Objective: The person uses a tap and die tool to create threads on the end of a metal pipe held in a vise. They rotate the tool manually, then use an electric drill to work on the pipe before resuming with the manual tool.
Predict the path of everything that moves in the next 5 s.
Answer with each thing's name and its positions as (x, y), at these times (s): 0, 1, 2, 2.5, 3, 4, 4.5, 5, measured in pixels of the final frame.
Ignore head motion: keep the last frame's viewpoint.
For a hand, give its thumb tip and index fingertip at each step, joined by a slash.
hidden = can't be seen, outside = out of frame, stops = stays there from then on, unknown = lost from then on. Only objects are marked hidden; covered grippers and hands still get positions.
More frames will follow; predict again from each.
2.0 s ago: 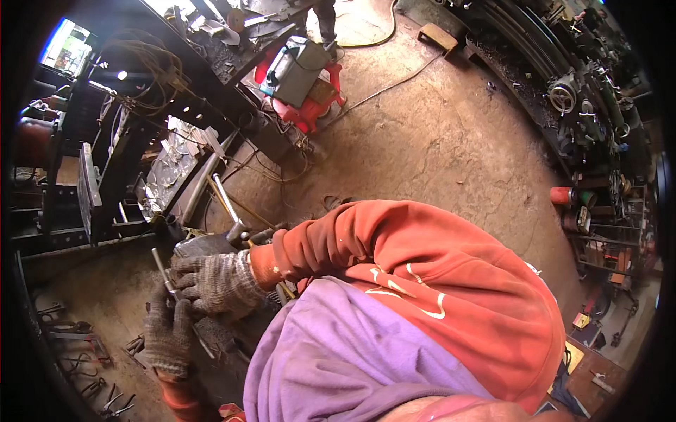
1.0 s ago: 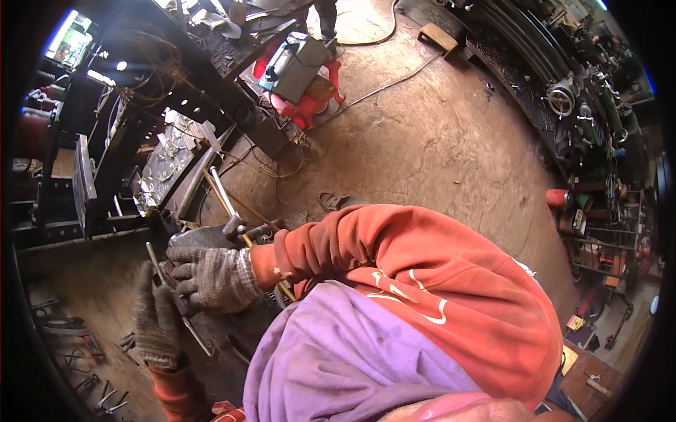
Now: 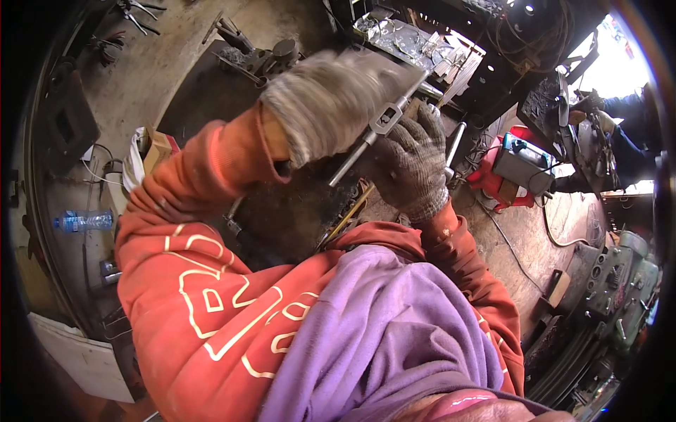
steel tap wrench: (384, 119) (387, 132) (253, 206) stops
brass pipe frame with cross rods: (357, 203) (357, 203) (357, 203) (376, 177) (370, 223) (393, 260) (372, 237) (370, 218)
steel vise handle: (455, 146) (455, 146) (456, 153) (451, 161) (443, 174) (443, 174) (443, 174) (468, 139)
left hand: (392, 110)/(412, 92) (376, 134)/(400, 123) (318, 216)/(304, 200) (384, 163)/(379, 166) (372, 223)/(366, 224) (395, 257)/(399, 253) (378, 237)/(371, 236) (379, 223)/(372, 226)
right hand: (370, 163)/(372, 140) (372, 163)/(371, 139) (453, 118)/(439, 122) (430, 191)/(418, 177) (378, 257)/(380, 233) (434, 193)/(419, 199) (456, 150)/(418, 163) (498, 107)/(486, 100)

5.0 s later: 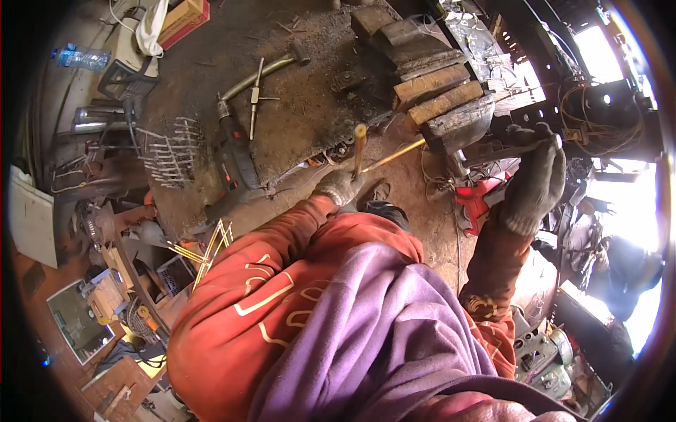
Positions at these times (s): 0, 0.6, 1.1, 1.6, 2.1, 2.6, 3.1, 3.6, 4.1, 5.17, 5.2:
brass pipe frame with cross rods: (358, 169) (394, 149) (397, 141) (392, 143) (404, 138) (411, 128) (407, 124) (409, 119) (372, 109) (399, 132) (399, 132)
steel vise handle: (502, 151) (492, 182) (456, 164) (417, 201) (417, 201) (419, 198) (491, 160) (495, 156) (475, 153) stops
left hand: (363, 178)/(355, 177) (394, 157)/(385, 159) (392, 151)/(385, 151) (389, 152)/(382, 146) (402, 149)/(397, 142) (406, 143)/(397, 137) (402, 136)/(395, 132) (393, 138)/(396, 133) (383, 147)/(381, 134) (240, 136)/(216, 129) (240, 139)/(215, 129)
right hand: (546, 144)/(539, 131) (495, 185)/(503, 166) (402, 242)/(425, 192) (426, 121)/(484, 72) (429, 124)/(479, 73) (432, 195)/(444, 181) (480, 160)/(496, 142) (484, 146)/(497, 129) (477, 162)/(483, 147) (470, 178)/(490, 143) (471, 184)/(495, 150)

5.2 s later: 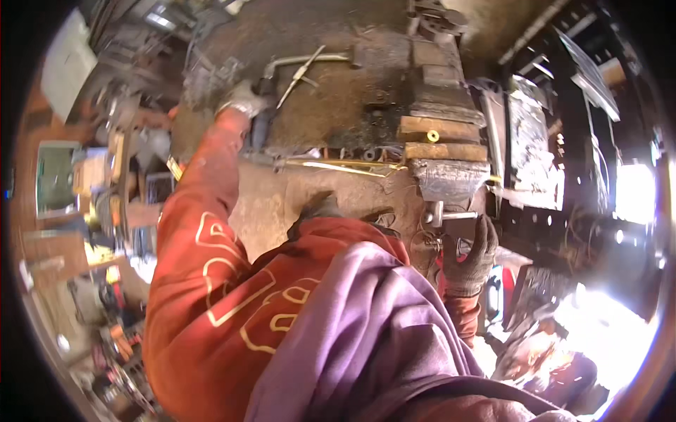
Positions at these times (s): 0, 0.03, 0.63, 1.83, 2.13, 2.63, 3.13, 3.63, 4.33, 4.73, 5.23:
steel tap wrench: (300, 74) (300, 74) (300, 74) (300, 74) (300, 74) (300, 74) (300, 74) (300, 74) (322, 81) (340, 86) (447, 83)
grey electric drill: (260, 114) (260, 112) (245, 145) (614, 165) (590, 121) (575, 99) (552, 76) (272, 129) (257, 109) (269, 115) (272, 67)
steel vise handle: (459, 216) (458, 215) (446, 215) stops
left hand: (275, 98)/(260, 82) (273, 100)/(259, 82) (232, 95)/(270, 88) (559, 261)/(622, 200) (555, 201)/(605, 147) (543, 162)/(575, 101) (504, 132)/(525, 86) (275, 126)/(285, 90) (261, 115)/(271, 91) (272, 105)/(284, 91) (441, 95)/(460, 71)
right hand: (446, 236)/(480, 214) (443, 242)/(480, 222) (248, 205)/(280, 162) unknown

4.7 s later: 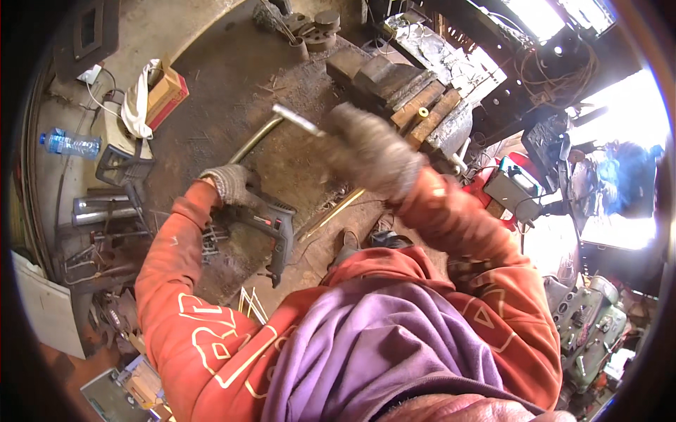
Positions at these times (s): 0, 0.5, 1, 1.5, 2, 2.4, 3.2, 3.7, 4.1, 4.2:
steel tap wrench: (325, 136) (423, 69) (410, 55) (377, 20) (375, 25) (363, 13) (402, 47) (396, 25) (385, 25) (409, 51)
grey electric drill: (264, 214) (251, 167) stops
left hand: (258, 205)/(254, 187) (411, 82)/(405, 54) (409, 75)/(412, 59) (425, 66)/(419, 70) (476, 62)/(461, 75) (457, 160)/(441, 106) (421, 79)/(404, 93) (486, 77)/(467, 81) (457, 148)/(427, 117) (451, 145)/(428, 110)
right hand: (317, 152)/(326, 136) (416, 93)/(405, 65) (421, 90)/(409, 60) (461, 125)/(439, 96) (449, 102)/(441, 121) (393, 84)/(395, 80) (438, 122)/(427, 115) (432, 117)/(442, 105) (395, 65)/(397, 45) (380, 68)/(391, 57)

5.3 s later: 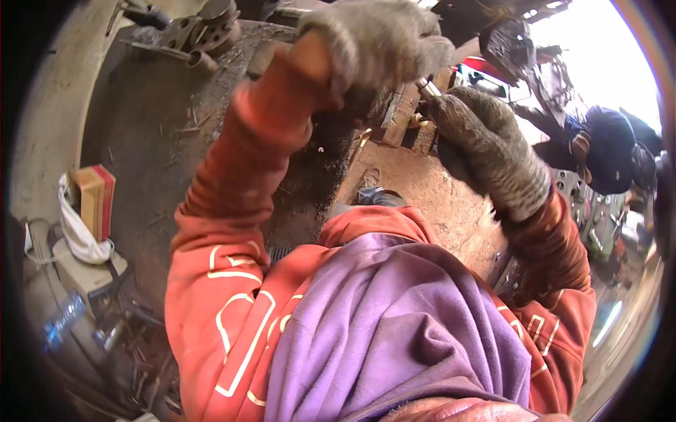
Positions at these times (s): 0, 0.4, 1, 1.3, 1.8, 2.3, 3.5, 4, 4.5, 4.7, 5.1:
steel tap wrench: (436, 98) (442, 128) (418, 98) (413, 99) (425, 109) (437, 93) hidden (419, 100) (429, 82) (390, 41) (399, 57)
left hand: (441, 51)/(426, 53) (417, 96)/(405, 60) (455, 203)/(468, 174) (461, 168)/(468, 128) (368, 97)/(386, 58) (440, 14)/(449, 5) (501, 117)/(481, 58) (371, 33)/(368, 5) (495, 172)/(488, 128) (493, 161)/(495, 128) (395, 16)/(402, 6)
right hand: (430, 101)/(424, 126) (419, 33)/outside (349, 42)/(336, 37) (340, 67)/(333, 40) (459, 126)/(419, 106) (446, 105)/(426, 113) (448, 44)/outside (457, 89)/(464, 35) outside (305, 41)/(291, 12) (412, 119)/(423, 83)

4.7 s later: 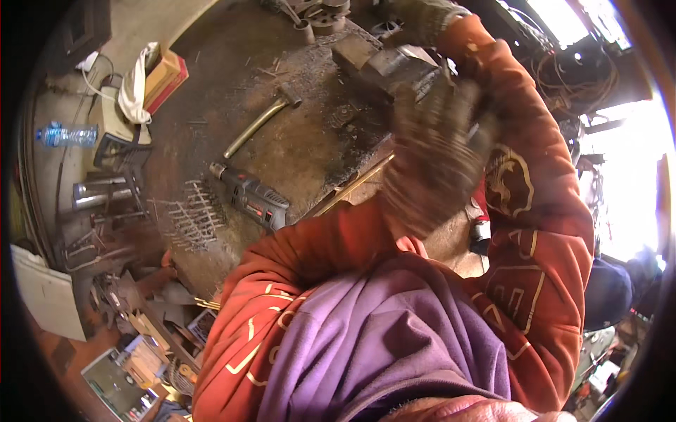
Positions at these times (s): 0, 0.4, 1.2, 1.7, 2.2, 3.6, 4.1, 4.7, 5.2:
steel tap wrench: (448, 72) (448, 80) (447, 101) (452, 73) (438, 107) (444, 100) (407, 119) (443, 125) (443, 99)
left hand: (486, 158)/(490, 121) (456, 51)/(464, 47) (454, 37)/(450, 28) (456, 152)/(455, 111) (460, 46)/(470, 34) (424, 77)/(414, 62) (439, 22)/(449, 25) (460, 49)/(469, 39) (434, 87)/(429, 81)
right hand: (390, 42)/(391, 23) (429, 90)/(442, 66) (459, 100)/(482, 61) (430, 46)/(434, 25) (337, 125)/(352, 70) (454, 50)/(438, 30) (402, 27)/outside (392, 108)/(422, 51) (474, 25)/(462, 15)

